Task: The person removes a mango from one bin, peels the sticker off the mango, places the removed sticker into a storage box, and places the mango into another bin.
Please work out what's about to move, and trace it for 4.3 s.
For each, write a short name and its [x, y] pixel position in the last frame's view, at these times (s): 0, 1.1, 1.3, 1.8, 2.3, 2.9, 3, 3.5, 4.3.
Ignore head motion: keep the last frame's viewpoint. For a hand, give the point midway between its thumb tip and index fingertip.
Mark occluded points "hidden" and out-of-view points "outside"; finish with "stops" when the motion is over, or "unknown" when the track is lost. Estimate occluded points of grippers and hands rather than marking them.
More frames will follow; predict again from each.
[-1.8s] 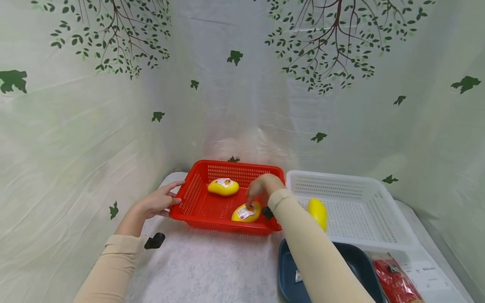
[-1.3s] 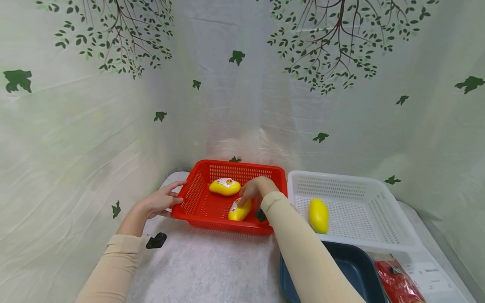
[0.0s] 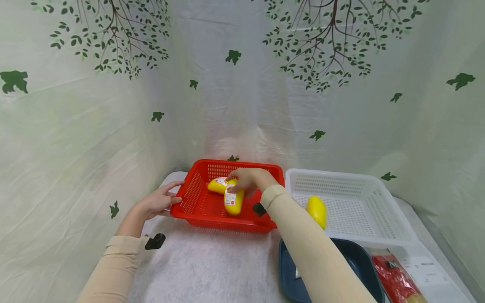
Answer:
yellow mango: [234, 199] [238, 198] [241, 203] [241, 229] [243, 260] [241, 277] stops
white printed fruit sticker: [230, 197] [237, 197] [239, 203] [241, 228] [242, 260] [240, 276] [240, 275] [242, 270] [244, 271]
left hand: [177, 191] [177, 191] [177, 191] [176, 191] [177, 192] [175, 192] [175, 192] [171, 198] [186, 229]
right hand: [221, 186] [225, 188] [227, 192] [228, 216] [229, 245] [228, 261] [228, 261] [231, 256] [242, 257]

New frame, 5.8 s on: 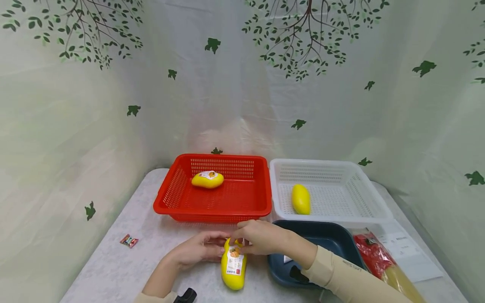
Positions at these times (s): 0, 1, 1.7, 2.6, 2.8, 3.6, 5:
yellow mango: [233, 264] [234, 265] [234, 265] [225, 258] stops
white printed fruit sticker: [235, 262] [235, 263] [236, 263] [226, 256] [226, 257] stops
left hand: [222, 244] [223, 244] [222, 244] [213, 237] stops
right hand: [228, 250] [227, 250] [226, 249] [219, 243] [219, 244] [220, 246] [222, 252]

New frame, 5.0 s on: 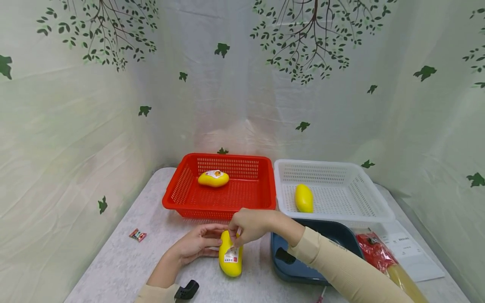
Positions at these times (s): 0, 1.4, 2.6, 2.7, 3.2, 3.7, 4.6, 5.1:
white printed fruit sticker: [232, 253] [231, 254] [241, 263] [247, 254] [291, 241] [310, 255] stops
right hand: [228, 246] [229, 252] [237, 249] [245, 243] [285, 234] [304, 247] [307, 250] [306, 250]

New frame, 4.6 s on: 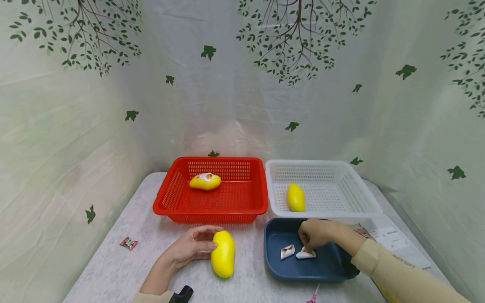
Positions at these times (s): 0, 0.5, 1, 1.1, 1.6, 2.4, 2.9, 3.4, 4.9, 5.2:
yellow mango: [223, 254] [223, 254] [223, 254] [223, 253] [223, 254] [223, 255] [225, 242] [228, 228] [261, 172] [277, 167]
left hand: [214, 237] [214, 236] [214, 236] [214, 236] [214, 237] [215, 236] [217, 224] [221, 212] [257, 160] [274, 156]
right hand: [299, 249] [299, 249] [298, 250] [299, 250] [299, 250] [299, 245] [303, 231] [322, 206] [359, 186] [359, 185]

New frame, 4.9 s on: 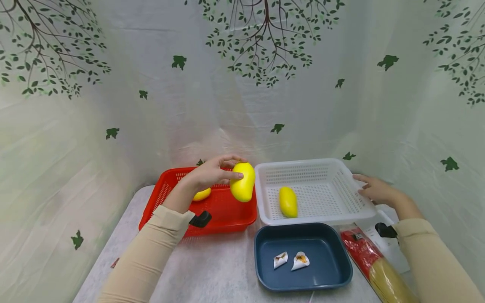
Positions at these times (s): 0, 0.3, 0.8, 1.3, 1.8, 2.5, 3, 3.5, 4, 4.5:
yellow mango: [242, 182] [259, 174] [285, 171] [303, 180] [313, 192] [299, 196] [303, 200] stops
left hand: [238, 169] [255, 163] [281, 161] [299, 170] [306, 182] [293, 185] [294, 189] [295, 191] [297, 187] [297, 182]

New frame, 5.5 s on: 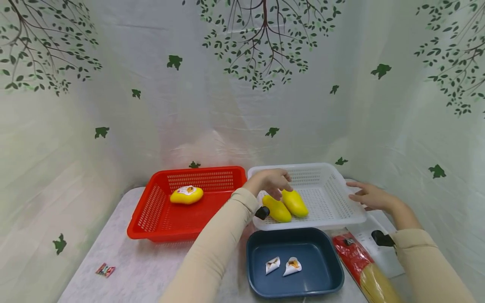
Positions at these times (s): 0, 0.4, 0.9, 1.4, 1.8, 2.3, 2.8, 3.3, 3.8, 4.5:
left hand: [286, 187] [280, 189] [273, 193] [259, 199] [245, 205] [229, 213] [211, 220] [185, 216] [148, 191] [138, 189]
right hand: [341, 191] [340, 191] [337, 191] [324, 192] [309, 193] [290, 194] [270, 198] [252, 199] [223, 195] [181, 190]

